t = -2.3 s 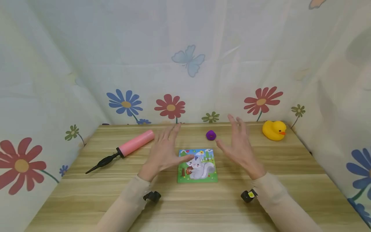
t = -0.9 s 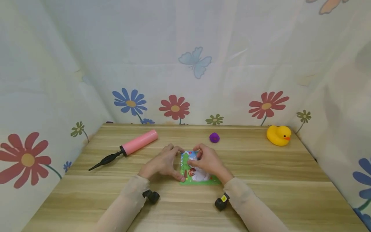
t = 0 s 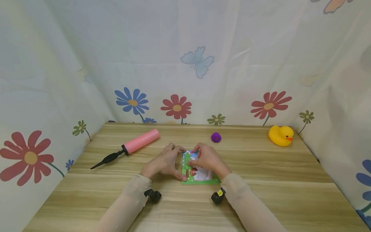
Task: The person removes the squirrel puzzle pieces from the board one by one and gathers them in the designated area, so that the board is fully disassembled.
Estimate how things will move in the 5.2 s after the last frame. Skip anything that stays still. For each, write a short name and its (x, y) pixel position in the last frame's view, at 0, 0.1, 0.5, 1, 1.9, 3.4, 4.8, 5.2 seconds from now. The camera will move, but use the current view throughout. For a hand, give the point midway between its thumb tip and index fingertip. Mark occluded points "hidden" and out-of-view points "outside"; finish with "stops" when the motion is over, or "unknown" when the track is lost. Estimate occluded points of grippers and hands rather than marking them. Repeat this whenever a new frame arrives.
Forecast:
puzzle piece with treetop and blue sky: (190, 157) (189, 156) (190, 156) (190, 156) (190, 156) (239, 145) (263, 159) (263, 159)
right hand: (188, 157) (188, 157) (188, 158) (189, 157) (191, 156) (239, 145) (260, 158) (260, 158)

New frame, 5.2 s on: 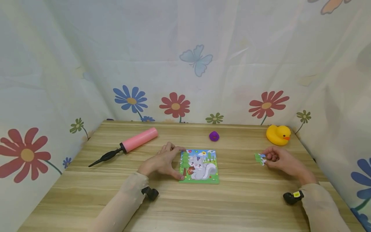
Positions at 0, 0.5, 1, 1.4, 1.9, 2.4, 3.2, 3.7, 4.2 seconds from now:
right hand: (257, 157) (258, 157) (258, 144) (245, 133) (217, 131) (200, 139) (190, 160) (187, 164) (187, 165)

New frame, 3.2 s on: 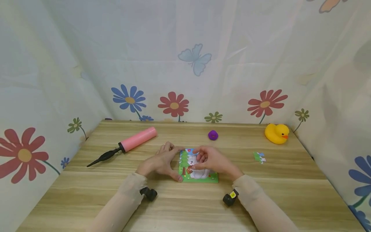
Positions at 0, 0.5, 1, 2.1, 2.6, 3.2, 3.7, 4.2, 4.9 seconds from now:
puzzle piece with tree and squirrel cheek: (188, 164) (188, 164) (188, 163) (188, 162) (188, 162) (191, 157) (203, 143) (222, 135) (247, 133)
right hand: (189, 159) (187, 163) (186, 164) (186, 163) (186, 163) (189, 159) (200, 143) (219, 136) (244, 134)

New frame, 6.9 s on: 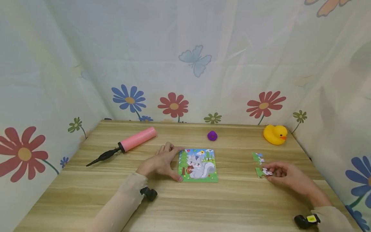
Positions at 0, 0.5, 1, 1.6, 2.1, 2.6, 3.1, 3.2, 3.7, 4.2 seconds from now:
right hand: (259, 169) (259, 169) (259, 169) (259, 168) (252, 154) (221, 142) (200, 145) (197, 147) (186, 160) (185, 167)

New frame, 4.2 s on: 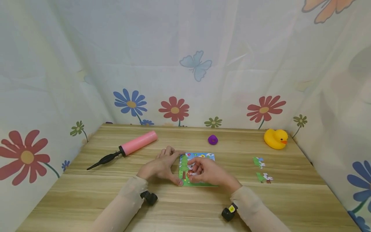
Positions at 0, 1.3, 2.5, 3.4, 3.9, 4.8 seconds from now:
puzzle piece with tree trunk and acorn: (187, 177) (187, 177) (188, 175) (215, 147) (236, 140) (264, 157)
right hand: (185, 171) (184, 175) (185, 172) (211, 146) (232, 140) (259, 155)

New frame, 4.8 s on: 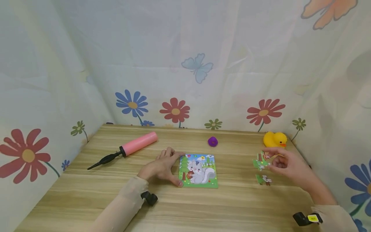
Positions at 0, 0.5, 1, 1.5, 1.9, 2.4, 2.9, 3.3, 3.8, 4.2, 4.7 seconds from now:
puzzle piece with tree trunk and acorn: (264, 159) (268, 183) (270, 195) stops
right hand: (259, 157) (264, 179) (264, 190) (264, 192) (264, 192) (264, 191) (264, 187) (264, 164) (248, 139) (217, 134) (200, 140)

